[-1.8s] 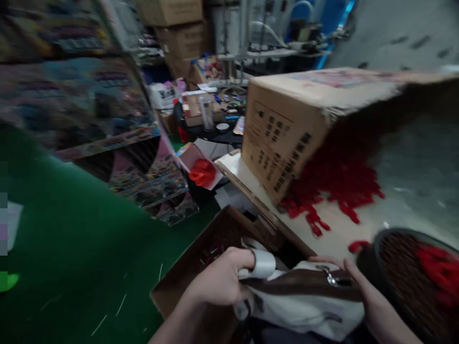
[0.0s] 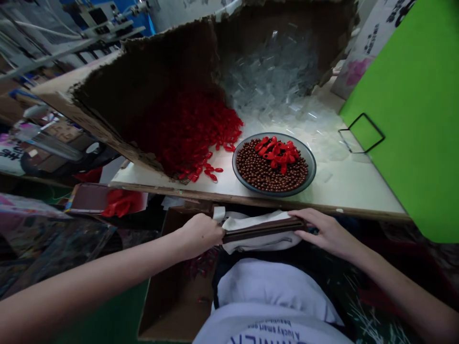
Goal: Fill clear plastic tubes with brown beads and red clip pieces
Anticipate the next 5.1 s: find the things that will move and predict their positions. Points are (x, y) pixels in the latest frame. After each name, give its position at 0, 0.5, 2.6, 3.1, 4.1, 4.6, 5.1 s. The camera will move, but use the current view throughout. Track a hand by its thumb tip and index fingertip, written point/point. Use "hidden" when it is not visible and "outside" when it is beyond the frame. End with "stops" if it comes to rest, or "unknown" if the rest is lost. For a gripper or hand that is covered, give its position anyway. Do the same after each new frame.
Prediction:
white handbag with brown zipper: (260, 233) (251, 235) (143, 242) (136, 245) (131, 196) (129, 182) (129, 182)
smartphone: hidden hidden hidden (126, 216) (189, 220) (171, 201) (105, 224)
left hand: (220, 238)/(213, 238) (259, 221)/(254, 226) (132, 206)/(138, 215) (113, 208)/(118, 219) unknown
right hand: (296, 230)/(287, 214) (276, 236)/(267, 223) unknown

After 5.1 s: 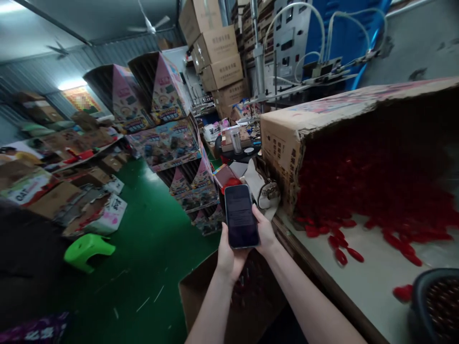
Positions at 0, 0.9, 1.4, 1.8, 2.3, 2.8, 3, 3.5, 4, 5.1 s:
smartphone: (241, 216) (244, 213) (246, 215) (246, 216) (251, 220) (249, 215) (248, 212) (240, 215) (244, 215) (248, 220)
left hand: (228, 224)/(243, 218) (228, 221)/(252, 215) (230, 222)/(258, 219) (229, 223)/(257, 220) (233, 226)/(260, 223) (231, 221)/(260, 219) (231, 219)/(259, 216) (226, 222)/(251, 215) (230, 223)/(251, 214) (234, 225)/(256, 220)
right hand: (252, 205)/(237, 206) (274, 233)/(262, 221) (268, 242)/(253, 241) (265, 244)/(251, 244) (266, 236)/(252, 239) (283, 241)/(274, 223) (272, 256)/(266, 235) (247, 256)/(244, 231) (249, 252)/(247, 226) (263, 248)/(260, 225)

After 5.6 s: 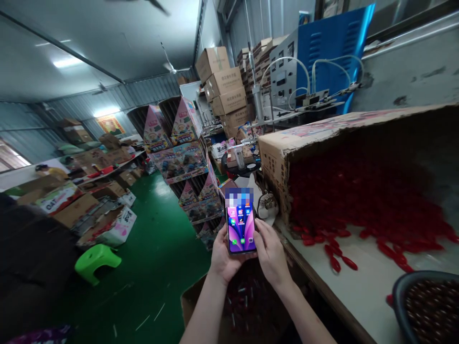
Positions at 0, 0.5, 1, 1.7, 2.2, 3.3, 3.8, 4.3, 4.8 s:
left hand: (230, 224)/(246, 223) (234, 224)/(251, 222) (233, 225)/(251, 222) (233, 225)/(250, 222) (231, 223)/(251, 218) (228, 222)/(242, 215) (224, 224)/(238, 215) stops
right hand: (257, 233)/(254, 220) (250, 239)/(246, 219) (251, 237)/(249, 218) (263, 232)/(260, 217) (256, 249)/(251, 231) (246, 232)/(246, 212) (239, 234)/(240, 213) (238, 231)/(240, 210) (254, 225)/(254, 209)

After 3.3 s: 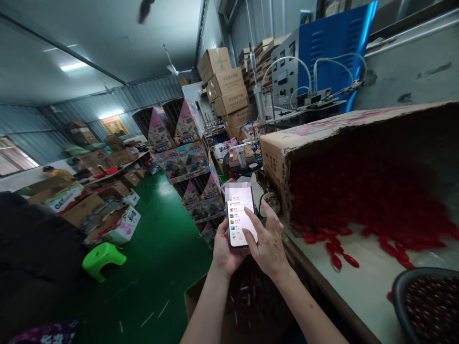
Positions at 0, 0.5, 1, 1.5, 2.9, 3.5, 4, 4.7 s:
right hand: (247, 229)/(246, 209) (240, 231)/(241, 210) (239, 228)/(241, 207) (255, 222)/(255, 207) (260, 223)/(255, 209) (261, 224)/(255, 210) (262, 225)/(257, 209) (260, 233)/(255, 216)

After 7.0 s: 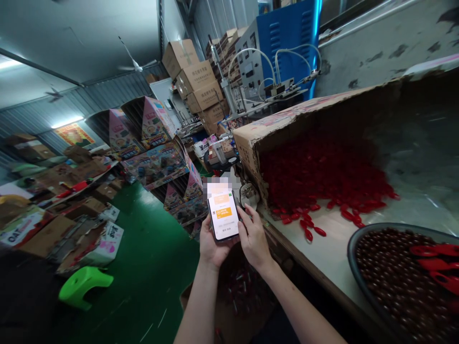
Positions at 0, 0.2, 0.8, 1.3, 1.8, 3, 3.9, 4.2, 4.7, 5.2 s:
smartphone: (224, 209) (224, 209) (224, 209) (226, 208) (228, 207) (228, 210) (232, 208) stops
left hand: (213, 216)/(227, 208) (213, 216)/(227, 208) (213, 215)/(227, 207) (215, 214)/(229, 206) (216, 214)/(230, 206) (216, 215)/(231, 208) (221, 214)/(237, 208) (222, 212)/(239, 206) stops
right hand: (242, 223)/(238, 207) (243, 223)/(238, 207) (243, 222)/(239, 207) (245, 221)/(240, 206) (246, 221)/(242, 206) (247, 222)/(242, 207) (252, 227)/(246, 215) (251, 237)/(244, 228) (243, 245)/(234, 235) (243, 244)/(234, 235)

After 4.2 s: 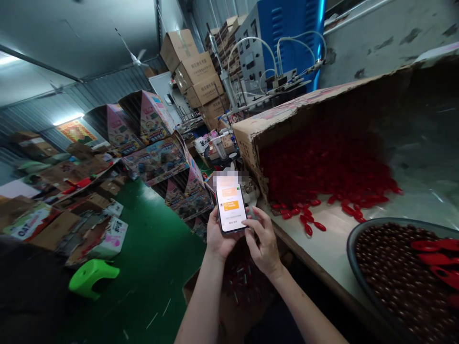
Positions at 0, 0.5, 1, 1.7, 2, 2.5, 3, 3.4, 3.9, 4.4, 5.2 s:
smartphone: (231, 203) (233, 200) (234, 201) (234, 201) (237, 200) (239, 199) (242, 199) (240, 199) (248, 200) (248, 199) (252, 198)
left hand: (220, 207)/(238, 201) (223, 206)/(239, 202) (223, 206)/(239, 202) (223, 205)/(240, 202) (226, 204)/(242, 201) (228, 203)/(244, 199) (231, 203)/(248, 198) (230, 202)/(247, 198) (236, 203)/(252, 199) (236, 201)/(253, 198) (239, 201)/(255, 197)
right hand: (249, 231)/(242, 223) (241, 239)/(232, 230) (242, 239)/(233, 230) (243, 240)/(234, 227) (244, 238)/(236, 227) (246, 236)/(237, 225) (248, 236)/(239, 225) (247, 236)/(238, 226) (263, 224)/(258, 210) (257, 233)/(248, 225) (262, 231)/(255, 218)

